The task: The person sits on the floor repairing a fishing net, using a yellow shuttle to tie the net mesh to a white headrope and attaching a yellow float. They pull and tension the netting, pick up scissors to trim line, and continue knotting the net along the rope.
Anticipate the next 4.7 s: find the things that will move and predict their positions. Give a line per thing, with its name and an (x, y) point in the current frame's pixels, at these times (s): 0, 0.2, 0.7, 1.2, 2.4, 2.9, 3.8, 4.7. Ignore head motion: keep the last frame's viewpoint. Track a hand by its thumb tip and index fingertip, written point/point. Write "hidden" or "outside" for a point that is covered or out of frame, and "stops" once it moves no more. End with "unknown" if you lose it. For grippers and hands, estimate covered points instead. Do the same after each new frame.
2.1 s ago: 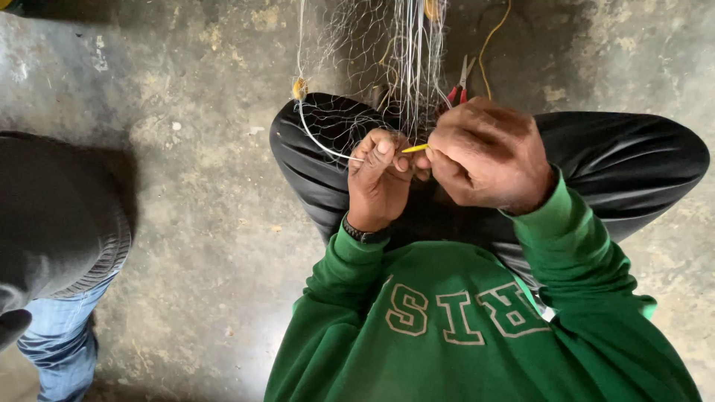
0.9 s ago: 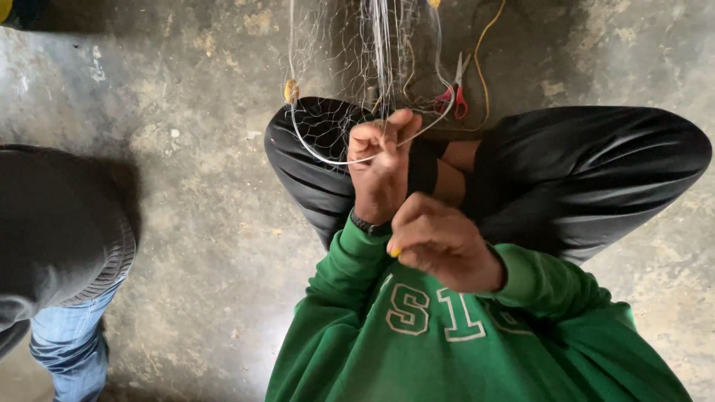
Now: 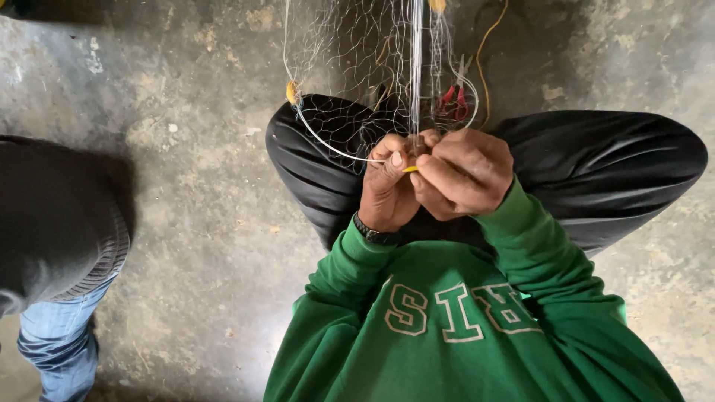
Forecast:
yellow netting shuttle: (411, 169) (402, 175) (456, 226) (560, 256) (508, 150) (469, 170) (471, 158) (449, 180)
fishing net with white headrope and yellow floats: (378, 73) (377, 70) (385, 68) (370, 72) (374, 74) (380, 76) (387, 88) (394, 88)
left hand: (403, 156)/(404, 161) (405, 155)/(406, 162) (414, 161)/(409, 150) (401, 160)/(396, 164) (393, 164)/(398, 165) (376, 161)/(372, 161) (343, 165)/(342, 160) (395, 189)/(390, 184)
right hand: (421, 156)/(420, 166) (415, 171)/(405, 171) (478, 272)/(460, 260) (626, 291)/(611, 284) (514, 154)/(504, 150) (468, 169)/(462, 164) (469, 160)/(462, 157) (458, 174)/(462, 174)

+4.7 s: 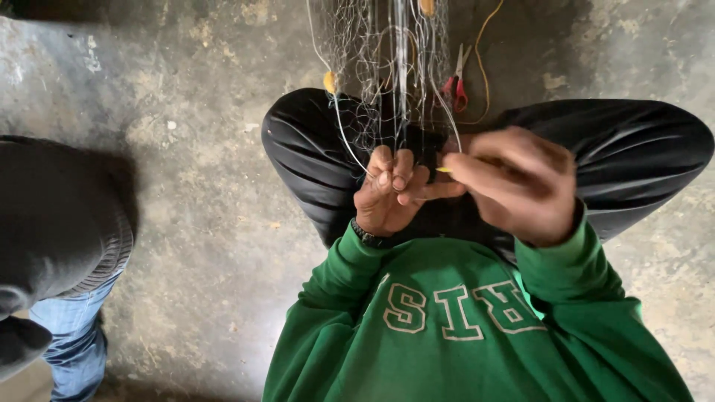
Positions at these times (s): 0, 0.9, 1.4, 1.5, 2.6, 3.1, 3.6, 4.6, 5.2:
yellow netting shuttle: (445, 170) (423, 150) (428, 169) (440, 155) (425, 209) (467, 321) (400, 270) (412, 174) (401, 275)
fishing net with white headrope and yellow floats: (389, 76) (381, 75) (385, 75) (382, 77) (393, 71) (391, 68) (385, 69) (402, 70) (399, 68)
left hand: (391, 180)/(386, 175) (390, 173)/(399, 169) (390, 167)/(399, 172) (387, 166)/(396, 171) (403, 173)/(410, 172) (392, 168)/(399, 177) (381, 191)/(393, 174) (375, 153)/(415, 170) (408, 160)/(411, 162)
right hand: (453, 163)/(457, 163) (446, 134)/(449, 154) (435, 161)/(425, 156) (454, 149)/(443, 151) (417, 209)/(423, 214) (462, 301)/(457, 287) (418, 266)/(400, 256) (416, 165)/(423, 167) (400, 297)/(386, 287)

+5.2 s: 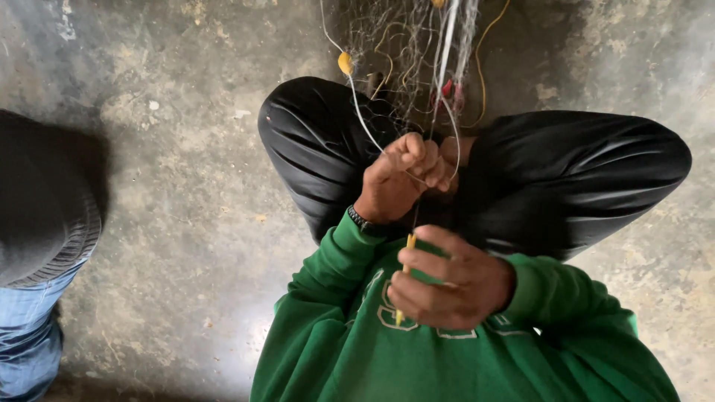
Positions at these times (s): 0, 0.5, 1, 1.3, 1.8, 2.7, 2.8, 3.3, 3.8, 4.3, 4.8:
yellow netting shuttle: (406, 276) (411, 265) (422, 165) (422, 175) (428, 168) (407, 204) (396, 230) (418, 260) (521, 192) (499, 205) (475, 191)
fishing net with white headrope and yellow floats: (411, 67) (402, 68) (390, 73) (391, 74) (397, 72) (408, 72) (405, 72) (405, 72) (408, 69) (429, 72) (419, 62)
left hand: (413, 160)/(415, 162) (398, 181)/(405, 151) (372, 197)/(398, 154) (362, 188)/(400, 156) (379, 201)/(406, 161) (404, 154)/(428, 164) (407, 155)/(424, 158) (412, 158)/(422, 157) (406, 173)/(427, 163) (384, 175)/(389, 161) (359, 177)/(373, 160)
right hand: (404, 297)/(389, 287) (409, 269)/(390, 260) (429, 163)/(432, 168) (421, 170)/(429, 176) (429, 164)/(436, 168) (400, 210)/(386, 224) (389, 250)/(379, 256) (402, 304)/(403, 301) (517, 217)/(524, 190) (496, 214)/(488, 211) (474, 198)/(465, 197)

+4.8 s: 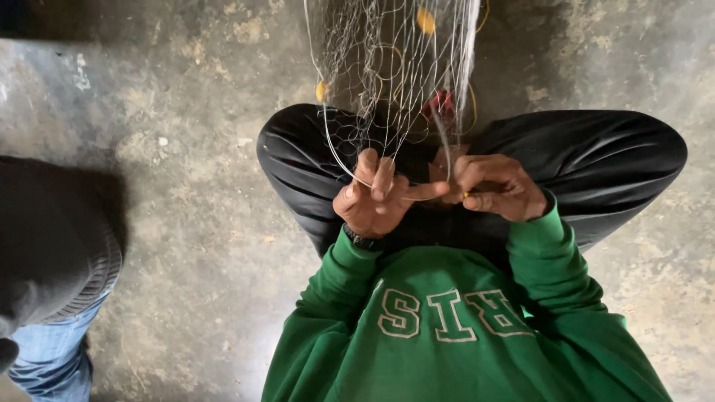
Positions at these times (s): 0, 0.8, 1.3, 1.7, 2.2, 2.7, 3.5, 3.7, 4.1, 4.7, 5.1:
yellow netting shuttle: (467, 195) (466, 169) (450, 162) (424, 202) (418, 279) (422, 200) (392, 199) (418, 228) (430, 225) (438, 236) (412, 257)
fishing net with white headrope and yellow floats: (400, 78) (394, 78) (393, 80) (398, 81) (387, 79) (389, 80) (403, 82) (395, 83) (381, 86) (381, 90) (378, 90)
left hand: (354, 191)/(365, 174) (370, 201)/(376, 193) (368, 201)/(380, 185) (385, 198)/(391, 183) (397, 183)/(384, 164) (379, 194)/(388, 163) (394, 170)/(415, 171) (404, 177)/(405, 166) (367, 174)/(387, 163) (370, 184)/(393, 175) (361, 175)/(389, 167)
right hand: (466, 202)/(459, 202) (478, 166)/(471, 159) (439, 156)/(457, 141) (422, 195)/(423, 189) (433, 277)/(418, 266) (424, 212)/(406, 211) (403, 180)/(397, 193) (412, 245)/(408, 253) (424, 265)/(425, 269) (421, 275)/(410, 276) (418, 249)/(410, 244)

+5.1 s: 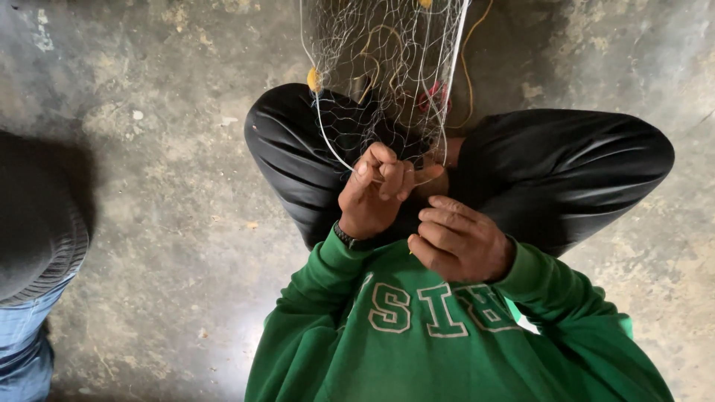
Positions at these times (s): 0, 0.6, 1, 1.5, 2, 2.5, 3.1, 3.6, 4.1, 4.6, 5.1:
yellow netting shuttle: (411, 254) hidden hidden hidden hidden hidden hidden (407, 195) (434, 252) (435, 177) (435, 164)
fishing net with white headrope and yellow floats: (387, 76) (398, 77) (399, 79) (396, 77) (396, 72) (424, 68) (428, 72) (436, 69) (411, 70) (406, 82) (407, 81)
left hand: (363, 166)/(393, 159) (400, 167)/(401, 163) (407, 172)/(402, 171) (405, 172)/(399, 169) (411, 175)/(400, 166) (378, 169)/(419, 153) (384, 159)/(432, 158) (402, 147)/(444, 169) (369, 153)/(397, 140) (360, 160)/(387, 151) (369, 159)/(391, 142)
right hand: (418, 247)/(409, 240) (427, 247)/(418, 241) (435, 243)/(415, 238) (435, 242)/(416, 236) (430, 261)/(415, 260) (459, 188)/(442, 188) (423, 162)/(398, 143) (418, 185)/(419, 184) (440, 246)/(426, 237) (446, 170)/(444, 165) (450, 165)/(442, 140)

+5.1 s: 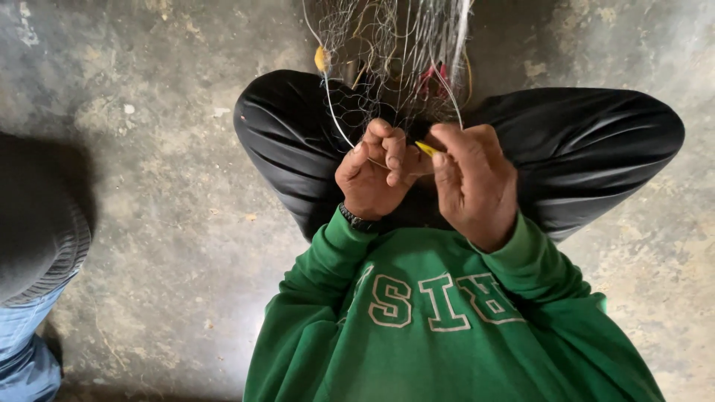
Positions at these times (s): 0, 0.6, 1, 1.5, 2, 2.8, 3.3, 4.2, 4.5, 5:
yellow netting shuttle: (428, 150) (453, 155) (527, 133) (408, 221) (432, 165) (429, 182) (421, 160) (477, 151) (476, 128) (469, 126)
fishing net with white headrope and yellow floats: (397, 61) (398, 58) (402, 62) (392, 61) (378, 62) (377, 61) (390, 59) (396, 61) (387, 64) (384, 65)
left hand: (360, 146)/(382, 128) (387, 155)/(403, 141) (383, 146)/(398, 136) (424, 157)/(399, 143) (398, 173)/(377, 138) (380, 169)/(379, 129) (378, 161)/(402, 137) (388, 149)/(397, 139) (386, 152)/(392, 139) (378, 149)/(383, 141)
right hand: (444, 150)/(435, 124) (452, 153)/(455, 149) (557, 125)/(539, 127) (438, 234)/(417, 209) (429, 163)/(428, 168) (445, 192)/(447, 191) (420, 156)/(427, 153) (472, 143)/(492, 150) (472, 108)/(492, 126) (455, 86)/(465, 107)

